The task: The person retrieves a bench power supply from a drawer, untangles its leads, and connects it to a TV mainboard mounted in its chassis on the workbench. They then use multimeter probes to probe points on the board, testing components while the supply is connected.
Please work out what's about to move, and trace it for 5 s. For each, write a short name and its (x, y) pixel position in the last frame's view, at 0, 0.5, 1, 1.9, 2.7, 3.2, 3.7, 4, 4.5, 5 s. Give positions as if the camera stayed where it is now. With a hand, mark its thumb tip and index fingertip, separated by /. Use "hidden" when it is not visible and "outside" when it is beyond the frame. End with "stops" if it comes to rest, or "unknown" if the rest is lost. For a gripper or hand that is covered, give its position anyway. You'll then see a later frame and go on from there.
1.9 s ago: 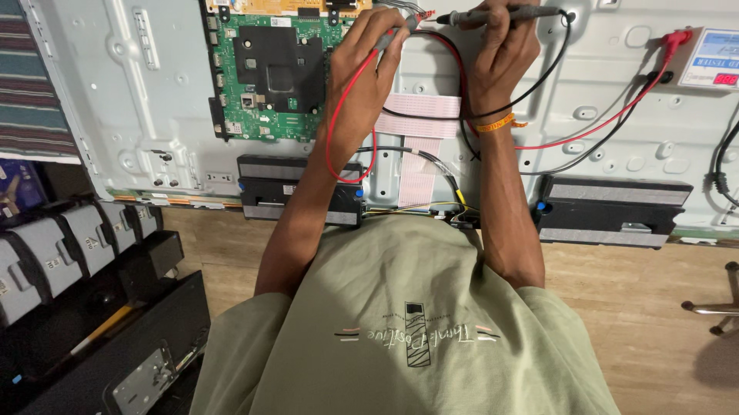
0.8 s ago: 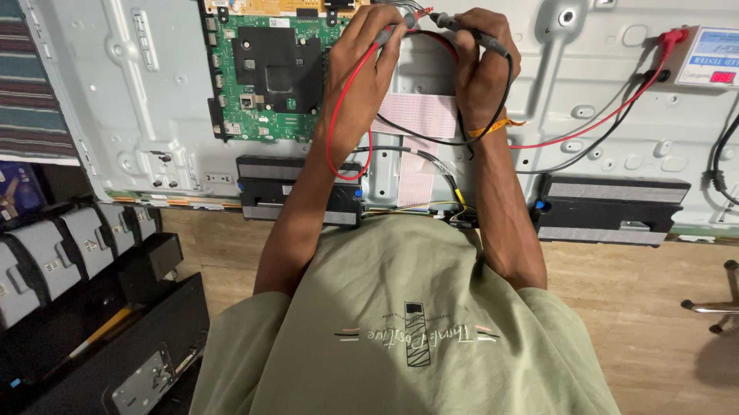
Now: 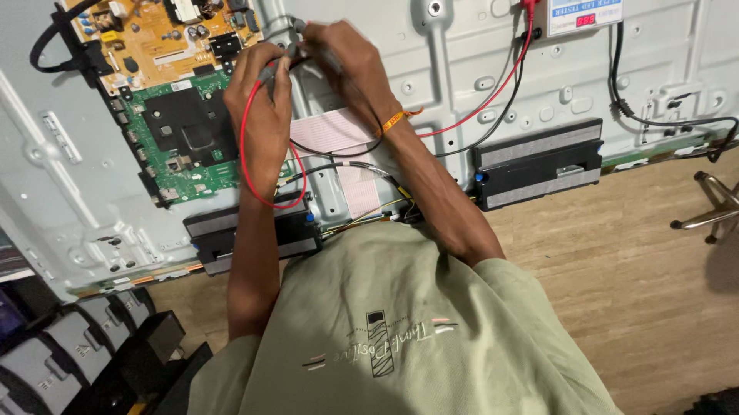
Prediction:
grey test probe with red lead: (274, 67) (270, 76) (278, 74) (278, 76) (253, 117) (262, 117) stops
grey test probe with black lead: (320, 48) (401, 36) (335, 29) (330, 39) (315, 71) (324, 74) stops
small orange wire connector: (301, 43) (300, 46) (308, 37) (307, 44) (288, 73) (291, 70) stops
left hand: (284, 61)/(279, 54) (278, 77)/(269, 64) (287, 74)/(278, 61) (288, 74)/(279, 61) (260, 118)/(250, 105) (272, 116)/(260, 105) (273, 114)/(262, 103) (274, 112)/(264, 100) stops
right hand: (303, 48)/(308, 32) (386, 21)/(399, 24) (323, 41)/(318, 24) (327, 58)/(316, 40) (311, 90)/(303, 72) (304, 80)/(309, 72) stops

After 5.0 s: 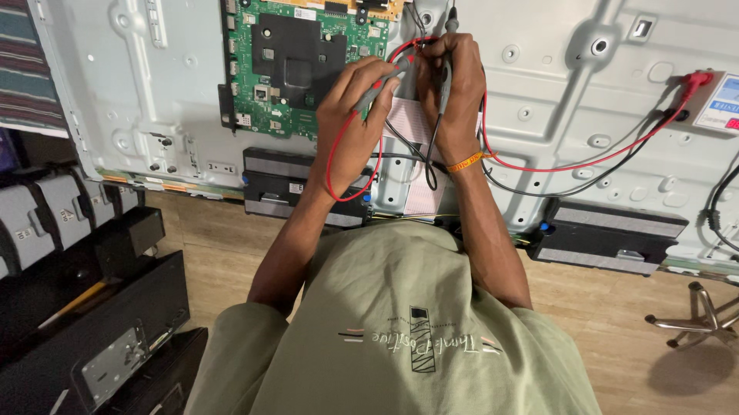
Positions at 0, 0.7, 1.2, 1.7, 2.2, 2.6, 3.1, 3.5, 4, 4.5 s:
grey test probe with red lead: (381, 83) (387, 81) (400, 78) (407, 84) stops
grey test probe with black lead: (448, 62) (449, 63) (473, 71) (481, 99) (491, 102) (484, 94) (470, 105) (483, 97) (493, 91) (493, 89)
left hand: (393, 85)/(390, 66) (400, 79)/(397, 60) (411, 83)/(409, 64) (416, 93)/(412, 72) stops
right hand: (425, 62)/(436, 56) (427, 61)/(436, 54) (456, 57)/(463, 56) (472, 83)/(470, 81) (464, 84)/(469, 71) (455, 78)/(461, 63) (444, 83)/(452, 72) (455, 80)/(462, 67) (460, 75)/(465, 61) (460, 73)/(465, 59)

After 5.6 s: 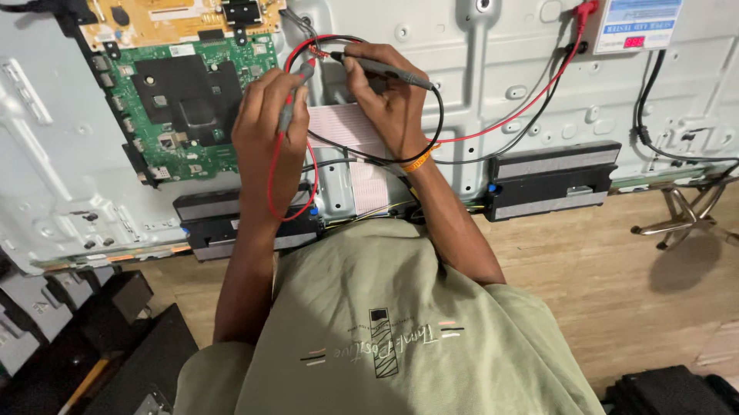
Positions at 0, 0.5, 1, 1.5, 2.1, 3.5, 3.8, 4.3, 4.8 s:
grey test probe with black lead: (382, 69) (390, 55) (378, 78) (376, 84) (400, 75) (385, 80) (376, 83) (387, 82) (375, 96)
right hand: (351, 63)/(352, 48) (356, 51)/(355, 47) (350, 71)/(348, 59) (347, 74)/(343, 63) (367, 60)/(368, 54) (354, 67)/(358, 59) (347, 72)/(352, 62) (355, 69)/(358, 59) (349, 85)/(352, 74)

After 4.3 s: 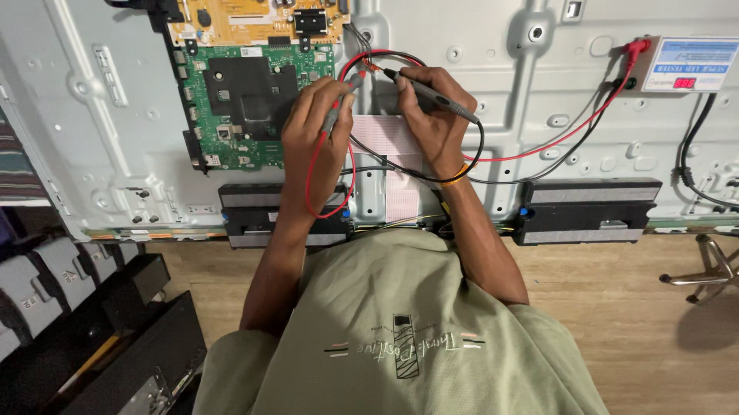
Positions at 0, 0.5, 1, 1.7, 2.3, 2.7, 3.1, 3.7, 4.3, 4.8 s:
grey test probe with red lead: (341, 99) (337, 105) (321, 116) (298, 105) (341, 101) (345, 102) (352, 83) (355, 75) (365, 74) (363, 68)
grey test probe with black lead: (432, 96) (419, 107) (443, 101) (415, 52) (423, 61) (427, 64) (440, 44) (434, 58) (434, 61) (441, 58)
small orange wire connector: (369, 65) (368, 56) (367, 47) (366, 41) (379, 55) (380, 57) (387, 26) (382, 29) (381, 26) (369, 30)
left hand: (350, 102)/(346, 87) (344, 106)/(340, 91) (324, 117)/(319, 106) (300, 106)/(298, 95) (351, 101)/(341, 91) (354, 103)/(345, 92) (364, 82)/(354, 70) (364, 75)/(357, 65) (375, 73)/(367, 59) (376, 64)/(370, 51)
right hand: (403, 81)/(407, 72) (396, 95)/(400, 85) (425, 81)/(426, 63) (376, 46)/(390, 32) (398, 60)/(412, 46) (398, 60)/(413, 47) (409, 27)/(425, 14) (405, 42)/(424, 33) (404, 43)/(420, 34) (423, 32)/(426, 21)

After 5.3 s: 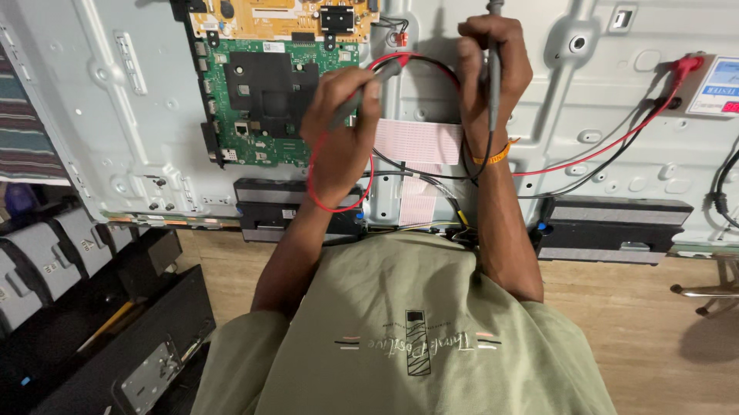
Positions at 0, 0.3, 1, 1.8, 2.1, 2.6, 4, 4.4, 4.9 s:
grey test probe with red lead: (366, 89) (312, 93) (381, 78) (382, 74) (382, 71) (407, 43) (411, 39) (409, 48) (401, 44)
grey test probe with black lead: (494, 66) (447, 66) (459, 63) stops
small orange wire connector: (401, 38) (401, 38) (423, 41) (422, 42) (422, 42) hidden hidden hidden (426, 40)
left hand: (373, 86)/(367, 79) (316, 88)/(316, 80) (391, 74)/(385, 65) (393, 70)/(387, 63) (395, 68)/(389, 61) (421, 43)/(414, 35) (432, 45)/(418, 37) (429, 50)/(415, 43) (424, 45)/(413, 36)
right hand: (467, 38)/(472, 25) (405, 50)/(429, 36) (438, 53)/(444, 37) (430, 47)/(440, 40) (432, 48)/(440, 40) (436, 52)/(441, 42) (432, 54)/(442, 38) (431, 52)/(444, 41) (424, 47)/(444, 45)

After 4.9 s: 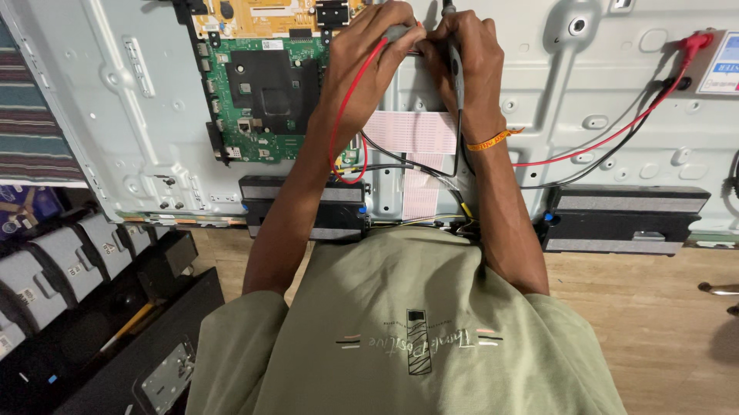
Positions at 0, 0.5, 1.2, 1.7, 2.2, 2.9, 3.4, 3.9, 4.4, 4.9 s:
grey test probe with red lead: (397, 33) (389, 35) (387, 36) (387, 37) (379, 42) (335, 62) (300, 83) (351, 84) (356, 103) (367, 106)
grey test probe with black lead: (455, 55) (495, 52) (467, 87) (462, 91) (459, 102) (468, 69) (439, 48) (448, 52) (452, 51) (444, 59)
small orange wire connector: (420, 28) (421, 31) (420, 31) (422, 31) (421, 38) (397, 34) (401, 29) (415, 49) (405, 50) (405, 52)
left hand: (420, 33)/(408, 25) (413, 35)/(405, 23) (412, 33)/(405, 25) (414, 35)/(404, 24) (404, 39)/(399, 28) (361, 50)/(356, 47) (310, 69)/(311, 64) (366, 73)/(367, 66) (369, 96)/(362, 82) (384, 100)/(371, 86)
right hand: (423, 38)/(442, 35) (472, 23)/(471, 6) (443, 69)/(449, 62) (440, 72)/(444, 63) (440, 77)/(444, 67) (452, 58)/(453, 35) (401, 36)/(422, 24) (430, 49)/(435, 39) (415, 54)/(438, 39) (413, 57)/(430, 49)

